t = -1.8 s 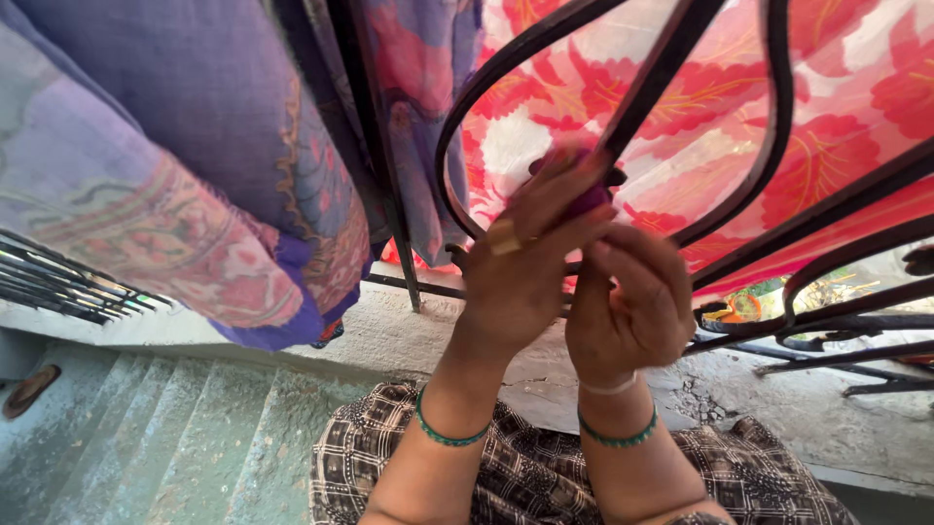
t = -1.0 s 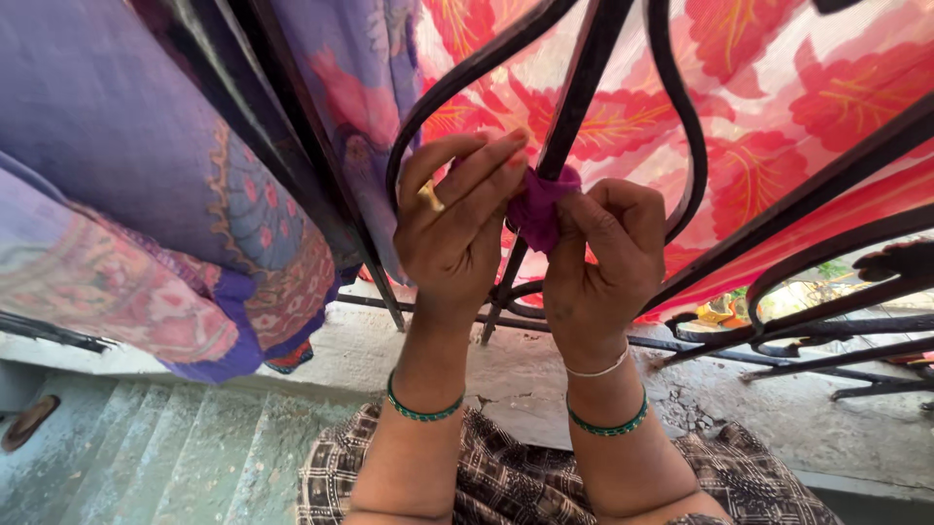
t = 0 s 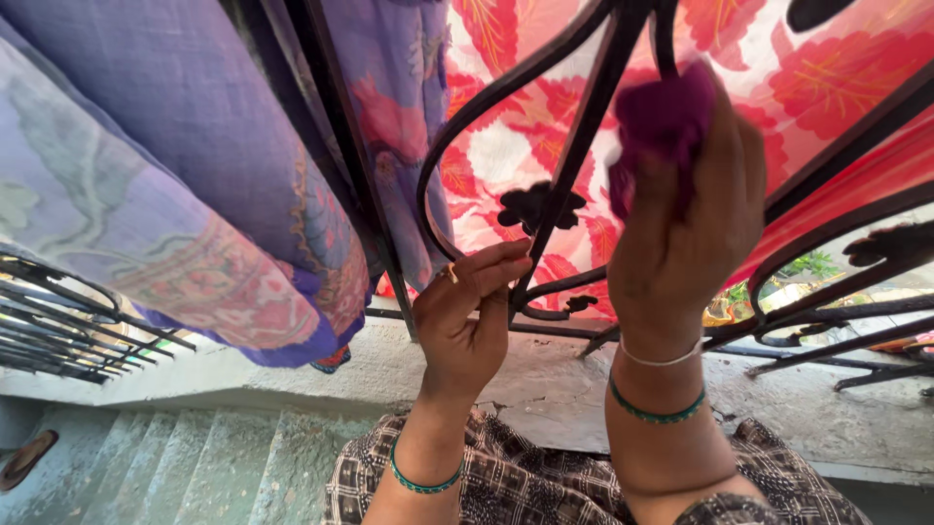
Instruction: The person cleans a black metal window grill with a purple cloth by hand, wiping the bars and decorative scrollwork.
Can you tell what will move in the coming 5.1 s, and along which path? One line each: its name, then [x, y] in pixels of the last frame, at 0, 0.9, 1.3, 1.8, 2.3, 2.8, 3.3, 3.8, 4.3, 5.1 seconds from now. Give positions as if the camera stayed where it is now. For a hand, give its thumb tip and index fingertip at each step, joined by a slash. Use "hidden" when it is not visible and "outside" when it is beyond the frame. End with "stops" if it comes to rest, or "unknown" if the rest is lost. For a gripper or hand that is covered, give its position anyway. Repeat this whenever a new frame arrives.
purple cleaning cloth: [660, 124] [565, 292] [700, 136] [694, 200] [582, 271] [652, 87] [549, 287] [583, 314] [581, 305] [578, 292]
left hand: [502, 270]/[523, 260] [516, 269]/[535, 261] [513, 250]/[515, 224] [441, 243]/[446, 231] [453, 256]/[464, 240] [476, 265]/[493, 248] [523, 272]/[539, 254] [548, 285]/[566, 266] [558, 297]/[575, 273] [552, 292]/[568, 276]
right hand: [668, 135]/[708, 86] [608, 285]/[565, 274] [718, 156]/[715, 134] [723, 192]/[682, 185] [598, 254]/[601, 235] [679, 95]/[677, 70] [532, 281]/[563, 249] [588, 311]/[589, 288] [526, 328]/[524, 311] [564, 295]/[569, 291]

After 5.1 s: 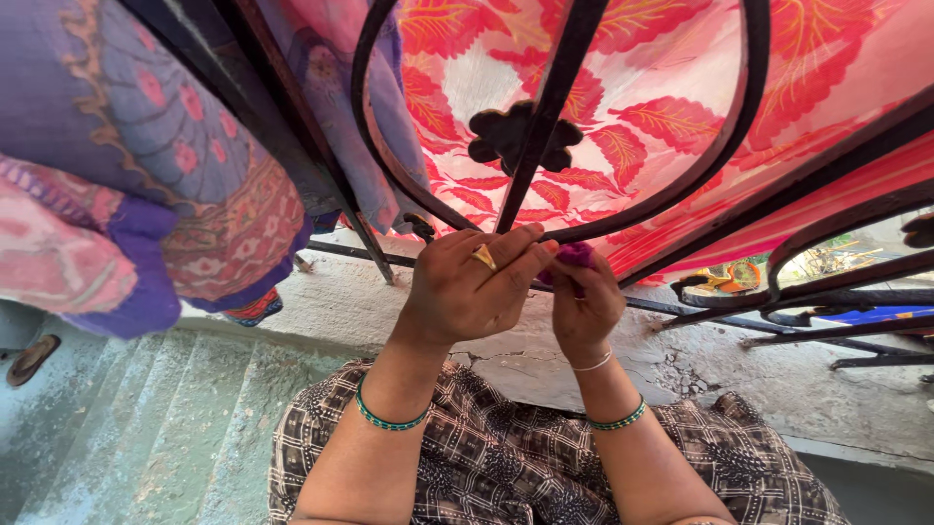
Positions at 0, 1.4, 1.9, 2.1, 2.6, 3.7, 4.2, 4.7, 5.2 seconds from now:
purple cleaning cloth: [571, 260] [439, 233] [432, 232] [472, 249] [409, 138] [404, 157] outside [373, 68] [440, 224]
left hand: [531, 259]/[550, 242] [438, 237]/[428, 233] [431, 234]/[417, 235] [457, 245]/[458, 250] [408, 206]/[409, 179] [385, 184]/[385, 168] [324, 179]/[318, 165] [349, 183]/[349, 164] [398, 192]/[395, 173]
right hand: [554, 262]/[560, 257] [472, 320]/[462, 324] [471, 320]/[462, 327] [472, 318]/[462, 322] [471, 314]/[463, 319] [401, 198]/[421, 136] [386, 23]/outside [372, 98]/[367, 71] [469, 266]/[449, 232]

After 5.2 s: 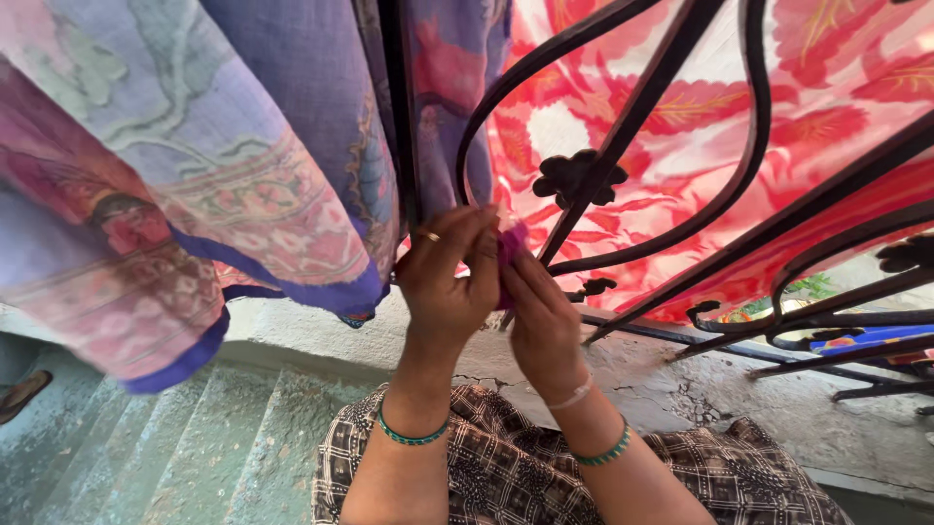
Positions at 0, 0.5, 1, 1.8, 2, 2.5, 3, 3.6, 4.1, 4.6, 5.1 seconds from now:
purple cleaning cloth: [509, 251] [539, 254] [569, 250] [751, 143] [715, 47] [668, 260] [770, 142] [681, 246] [767, 115] [806, 122] [614, 263]
left hand: [489, 223]/[491, 208] [519, 233]/[526, 220] [540, 248]/[530, 200] [562, 245]/[561, 229] [551, 244]/[555, 229] [553, 241]/[557, 226] [548, 240]/[556, 224] [549, 238]/[557, 222] [546, 241]/[557, 227] [525, 235]/[532, 225] [484, 222]/[474, 204]
right hand: [521, 289]/[508, 259] [565, 259]/[563, 238] [704, 115]/[722, 126] [771, 170]/[758, 146] [769, 60]/[745, 56] [685, 257]/[656, 231] [740, 150]/[744, 132] [701, 248]/[647, 244] [781, 129]/[754, 113] [768, 151]/[715, 163] [632, 274]/[594, 268]

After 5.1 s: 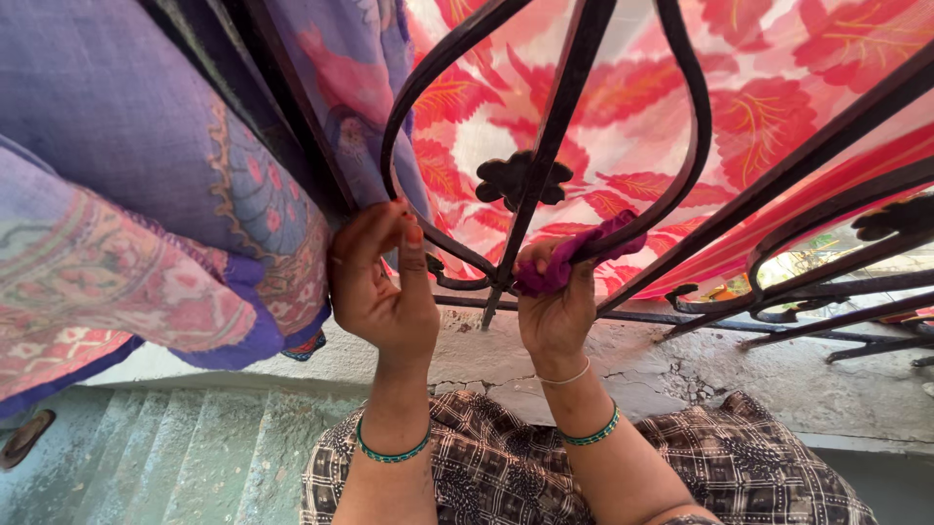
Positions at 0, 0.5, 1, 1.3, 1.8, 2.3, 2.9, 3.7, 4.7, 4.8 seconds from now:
purple cleaning cloth: [576, 252] [532, 317] [505, 122] [448, 2] [399, 214] [514, 290] [499, 297] [574, 280] hidden hidden
left hand: [419, 231]/[403, 213] [420, 216]/[376, 176] [437, 211]/[424, 200] [424, 209]/[422, 180] [318, 229]/[385, 175] [379, 216]/[459, 191] [472, 217]/[523, 216] [497, 219]/[536, 228] [416, 224]/[431, 194] [422, 220]/[435, 187]
right hand: [596, 263]/[556, 260] [532, 303]/[552, 294] [521, 138]/[534, 105] [483, 24]/outside [405, 264]/[387, 242] [525, 311]/[515, 302] [524, 301]/[510, 289] [581, 283]/[586, 282] [416, 277]/[408, 263] [421, 294]/[415, 277]

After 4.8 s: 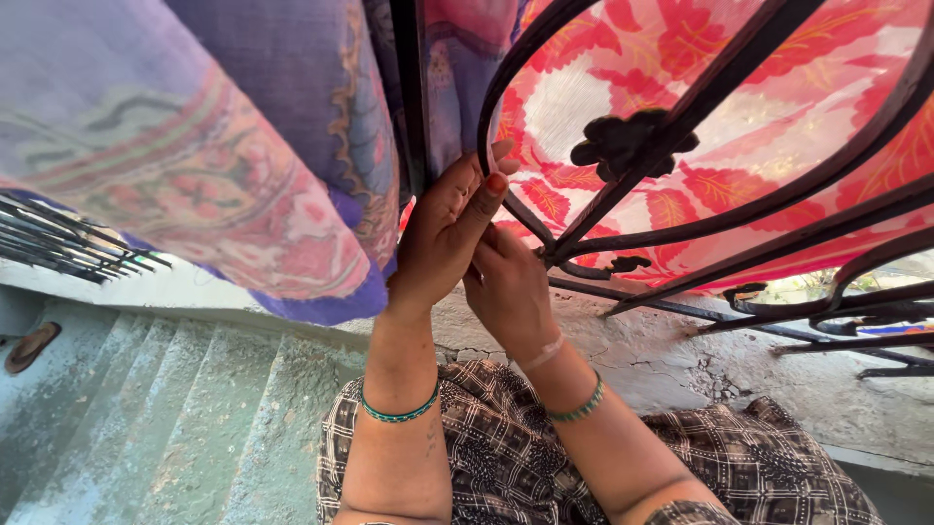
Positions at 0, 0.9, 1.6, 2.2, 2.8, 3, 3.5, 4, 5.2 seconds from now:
purple cleaning cloth: hidden [707, 227] outside outside outside [930, 39] [807, 170] [801, 226] [688, 227]
left hand: [498, 183]/[510, 149] [549, 194]/[520, 177] [547, 180]/[529, 174] [552, 190]/[535, 185] [559, 196]/[540, 188] [560, 197]/[542, 189] [555, 194]/[541, 194] [558, 196]/[543, 181] [523, 170]/[518, 139]
right hand: [468, 263]/[466, 243] [751, 230]/[748, 217] outside outside outside outside [814, 199]/[750, 205] [742, 236]/[706, 223] [745, 204]/[714, 193]

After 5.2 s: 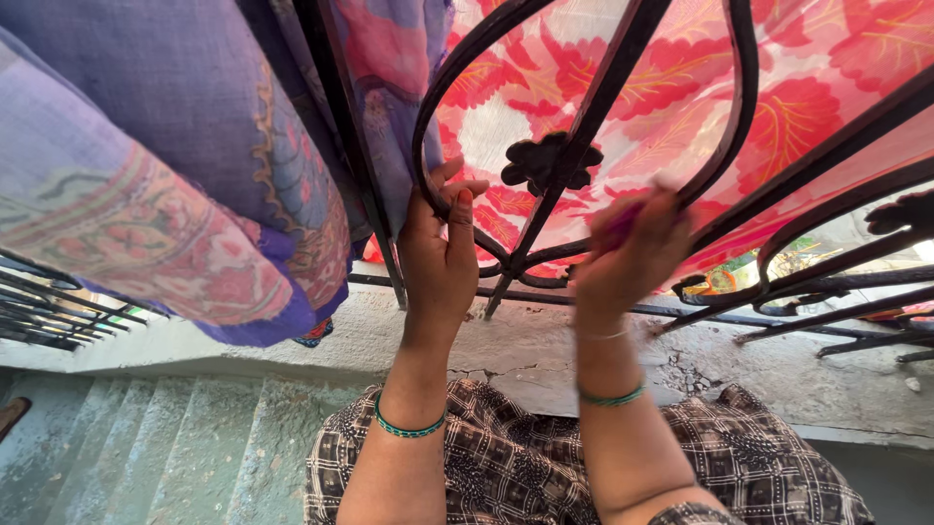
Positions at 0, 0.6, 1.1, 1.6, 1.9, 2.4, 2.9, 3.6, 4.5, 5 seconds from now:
purple cleaning cloth: [620, 227] [736, 95] [754, 99] [521, 272] [540, 276] [577, 283] [621, 292] [591, 257] [431, 255] [431, 237]
left hand: [465, 191]/[460, 164] [466, 191]/[461, 170] [474, 198]/[425, 157] [499, 236]/[482, 202] [553, 265]/[563, 256] [571, 275]/[585, 266] [603, 299]/[617, 274] [571, 287]/[581, 270] [429, 270]/[427, 273] [429, 239]/[426, 238]
right hand: [663, 202]/[638, 196] [728, 68]/[778, 23] [719, 72]/[731, 51] [519, 268]/[534, 230] [542, 323]/[535, 282] [550, 291]/[544, 276] [622, 314]/[636, 260] [589, 281]/[594, 274] [540, 313]/[540, 301] [522, 323]/[521, 312]

